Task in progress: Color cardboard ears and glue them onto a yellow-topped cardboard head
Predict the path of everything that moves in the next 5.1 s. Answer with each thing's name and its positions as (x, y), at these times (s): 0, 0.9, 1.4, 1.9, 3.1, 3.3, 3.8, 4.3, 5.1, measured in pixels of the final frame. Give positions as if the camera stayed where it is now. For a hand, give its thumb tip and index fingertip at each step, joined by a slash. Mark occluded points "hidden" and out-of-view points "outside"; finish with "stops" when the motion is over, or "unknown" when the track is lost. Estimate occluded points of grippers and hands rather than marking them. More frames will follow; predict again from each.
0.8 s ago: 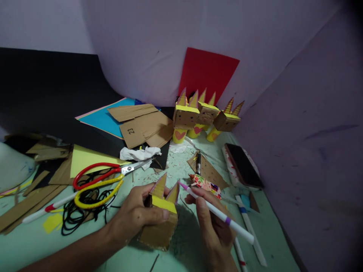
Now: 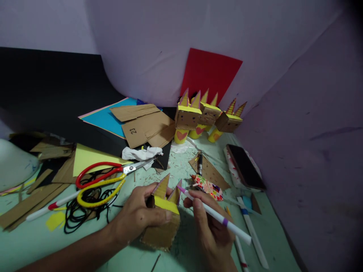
white marker with purple tip and band: (214, 214) (211, 217) (210, 216) (210, 215) (221, 212) (223, 209) (225, 211) (224, 210) (218, 210)
right hand: (195, 202)/(187, 195) (191, 205)/(180, 204) (189, 205)/(179, 204) (188, 205)/(178, 205) (201, 198)/(192, 196) (203, 196)/(195, 193) (204, 196)/(196, 195) (203, 198)/(196, 197) (201, 201)/(193, 205)

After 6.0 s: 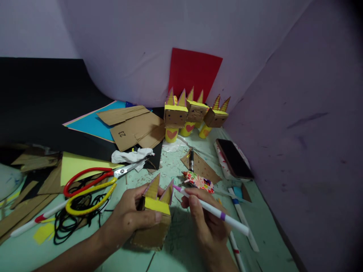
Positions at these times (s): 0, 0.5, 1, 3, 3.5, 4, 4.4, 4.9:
white marker with purple tip and band: (211, 209) (207, 209) (202, 213) (194, 191) stops
left hand: (165, 215)/(166, 197) (165, 219)/(165, 199) (165, 220)/(165, 199) (163, 218)/(168, 191) (162, 217)/(167, 192) (161, 215)/(168, 190) stops
right hand: (191, 198)/(183, 194) (189, 197)/(182, 191) (184, 203)/(173, 205) (177, 182)/(168, 181) unknown

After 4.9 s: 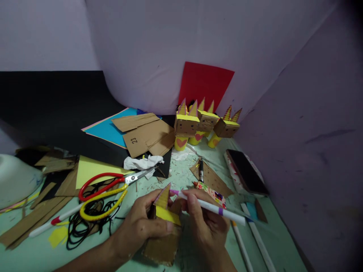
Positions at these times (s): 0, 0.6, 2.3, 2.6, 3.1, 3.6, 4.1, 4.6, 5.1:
white marker with purple tip and band: (208, 207) (205, 208) (204, 218) (198, 222) (192, 221) (199, 220) (198, 221) (206, 212) (207, 211)
left hand: (175, 230)/(181, 199) (175, 228)/(177, 197) (175, 234)/(180, 203) (177, 233)/(176, 205) (173, 232)/(175, 196) (176, 234)/(176, 198) (174, 231)/(176, 196) (175, 228)/(178, 198) (175, 230)/(179, 200)
right hand: (190, 196)/(179, 202) (186, 199)/(177, 205) (184, 204)/(175, 198) (179, 208)/(168, 204) (172, 212)/(163, 220) (179, 209)/(169, 207) (179, 209)/(168, 210) (187, 201)/(178, 197) (189, 198)/(180, 194)

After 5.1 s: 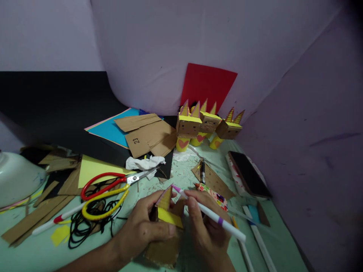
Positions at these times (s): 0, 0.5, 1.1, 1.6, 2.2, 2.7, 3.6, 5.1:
left hand: (177, 231)/(181, 202) (177, 231)/(182, 202) (178, 232)/(181, 205) (178, 233)/(180, 206) (178, 233)/(182, 201) (177, 236)/(179, 209) (178, 237)/(178, 210) (179, 237)/(182, 207)
right hand: (191, 199)/(182, 195) (193, 200)/(183, 196) (194, 200)/(184, 205) (196, 201)/(184, 203) (194, 201)/(183, 204) (188, 207)/(178, 201) (195, 201)/(183, 201) unknown

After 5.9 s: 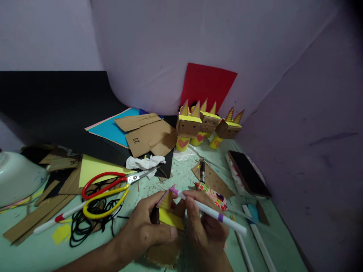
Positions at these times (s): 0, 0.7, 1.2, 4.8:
cardboard head with yellow top and pointed ears: (168, 228) (158, 200) (167, 198) (173, 200)
white marker with purple tip and band: hidden (191, 197) (188, 200) (199, 214)
scissors with red and yellow handles: (116, 185) (116, 185) (116, 185) (149, 204)
left hand: (179, 236)/(181, 209) (164, 204)/(163, 174) (170, 219)/(170, 179) (138, 228)/(156, 194)

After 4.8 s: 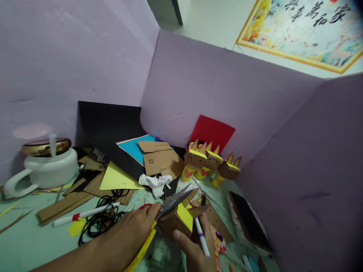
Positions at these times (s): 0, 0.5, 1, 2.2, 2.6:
cardboard head with yellow top and pointed ears: (179, 217) (178, 217) (183, 214) (167, 228) (162, 225)
white marker with purple tip and band: (201, 234) (201, 236) (204, 231) (188, 229) (187, 227)
scissors with red and yellow handles: (157, 218) (155, 219) hidden (138, 195) hidden
left hand: (143, 238)/(163, 211) (144, 239)/(162, 221) unknown
right hand: (177, 232)/(187, 200) (178, 232)/(191, 199) (183, 226)/(194, 197) (164, 245)/(176, 200) (164, 241)/(181, 199)

